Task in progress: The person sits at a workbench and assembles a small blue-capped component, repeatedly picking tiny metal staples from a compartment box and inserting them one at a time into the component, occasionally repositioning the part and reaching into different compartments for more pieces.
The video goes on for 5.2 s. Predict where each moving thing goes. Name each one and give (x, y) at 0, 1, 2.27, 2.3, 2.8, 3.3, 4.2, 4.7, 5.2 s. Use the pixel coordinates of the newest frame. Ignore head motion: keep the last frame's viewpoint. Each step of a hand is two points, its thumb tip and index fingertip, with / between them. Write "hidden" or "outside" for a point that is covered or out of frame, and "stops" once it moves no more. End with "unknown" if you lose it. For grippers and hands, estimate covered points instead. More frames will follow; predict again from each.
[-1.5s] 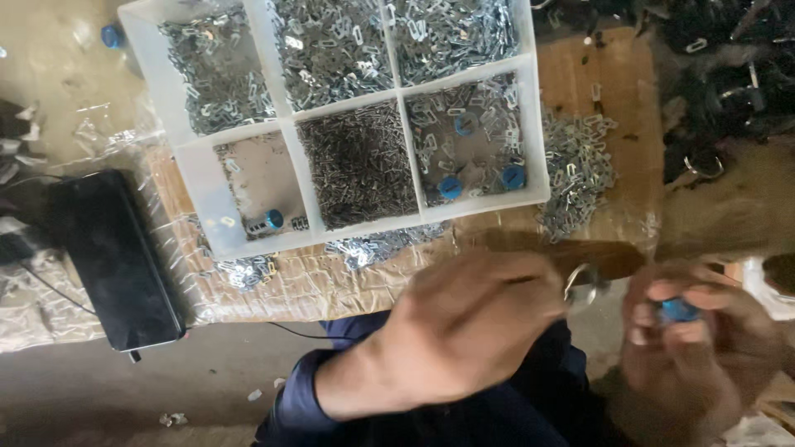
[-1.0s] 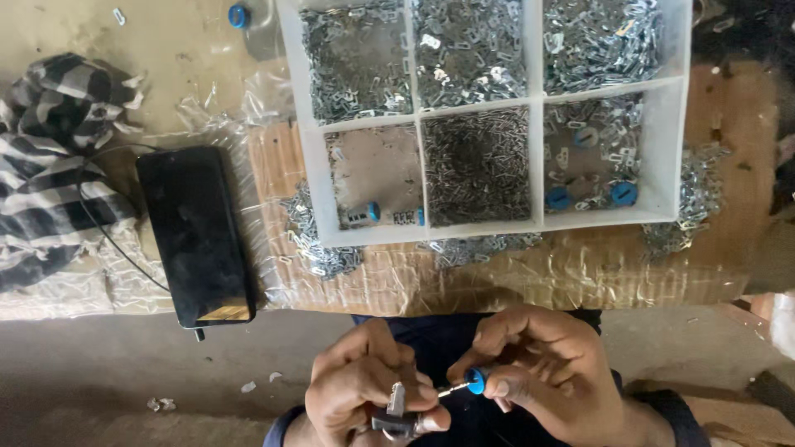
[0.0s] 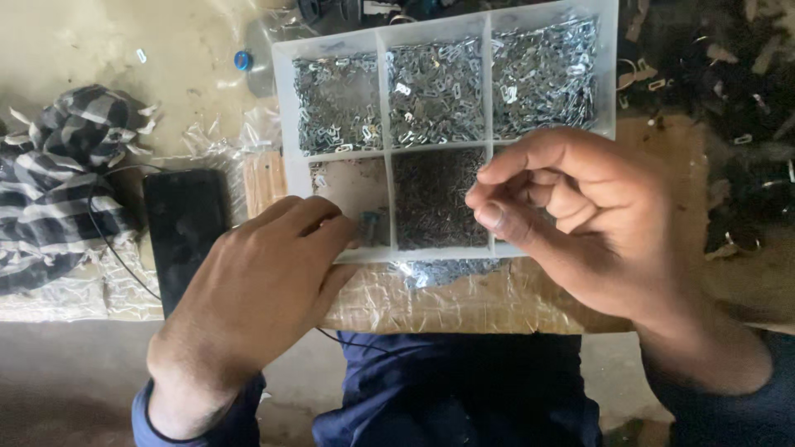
blue-capped lock cylinder: (370, 227) hidden (527, 167) (528, 177) (501, 207) (496, 212) (504, 196) (498, 206) (518, 174)
left hand: (355, 269)/(351, 240) (435, 205)/(443, 165) (478, 208)/(468, 192) (481, 212)/(466, 195) (465, 215)/(442, 187) (464, 214)/(439, 198) (480, 212)/(474, 193) (488, 217)/(469, 195) (474, 195)/(460, 184)
right hand: (489, 211)/(484, 173) (505, 233)/(486, 174) (525, 205)/(531, 138) (523, 210)/(531, 144) (514, 226)/(523, 181) (509, 238)/(512, 195) (517, 217)/(528, 167) (514, 231)/(517, 196) (524, 201)/(538, 144)

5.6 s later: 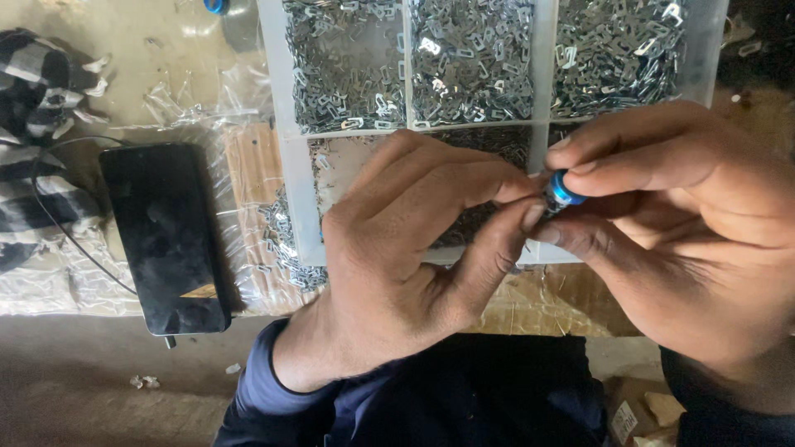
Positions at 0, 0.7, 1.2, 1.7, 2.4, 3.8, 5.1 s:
blue-capped lock cylinder: (559, 195) (571, 160) (566, 168) (559, 170) (543, 192) (548, 208) (551, 196)
left hand: (530, 216)/(513, 195) (526, 186)/(506, 171) (507, 202)/(503, 182) (507, 190)/(491, 180) (520, 216)/(495, 204) (528, 232)/(505, 210) (534, 219)/(509, 205)
right hand: (558, 223)/(580, 170) (566, 187)/(590, 120) (567, 196)/(592, 133) (562, 198)/(580, 141) (552, 213)/(565, 165) (538, 236)/(558, 178) (545, 224)/(569, 175)

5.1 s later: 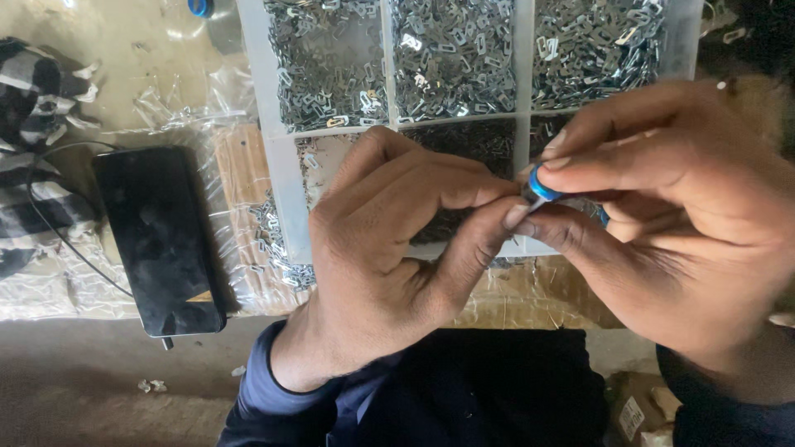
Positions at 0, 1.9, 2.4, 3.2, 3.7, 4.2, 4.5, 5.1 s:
blue-capped lock cylinder: (539, 189) (570, 384) (545, 367) (788, 326) (755, 329) (690, 388) (594, 401) (481, 400)
black-headed keys on a ring: hidden hidden hidden (727, 317) (686, 286) stops
right hand: (535, 217)/(556, 167) (554, 401)/(595, 378) (528, 386)/(568, 364) (740, 348)/outside (699, 355)/(791, 321) (650, 403)/(724, 348) (575, 433)/(623, 382) (479, 431)/(484, 389)

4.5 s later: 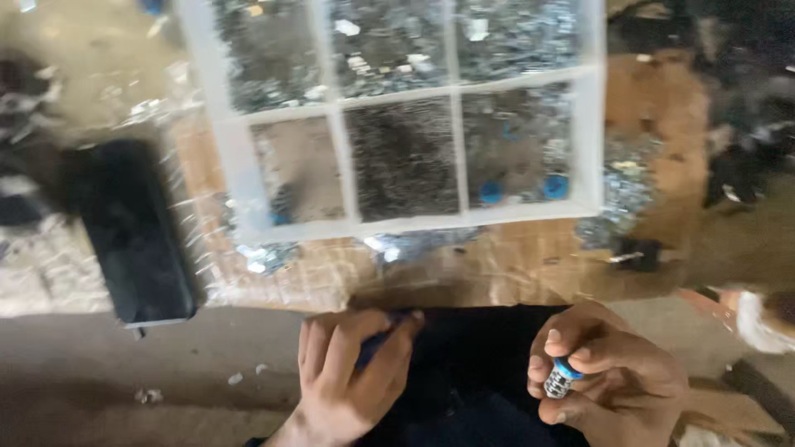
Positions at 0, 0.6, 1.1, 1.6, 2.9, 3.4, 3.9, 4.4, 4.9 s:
blue-capped lock cylinder: (562, 377) (448, 379) (475, 364) (483, 365) (536, 366) (495, 352) (464, 348) (470, 354) (446, 406)
left hand: (404, 323)/(413, 313) (377, 289)/(338, 241) (400, 299)/(353, 242) (384, 315)/(367, 272) (483, 363)/(492, 345) (413, 336)/(405, 335) (449, 383)/(459, 361) (456, 366)/(445, 355) (437, 396)/(427, 356)
right hand: (546, 411)/(586, 356) (448, 410)/(449, 367) (468, 392)/(476, 351) (473, 386)/(484, 350) (528, 390)/(545, 343) (487, 381)/(503, 323) (471, 377)/(470, 335) (470, 384)/(475, 333) (454, 424)/(446, 385)

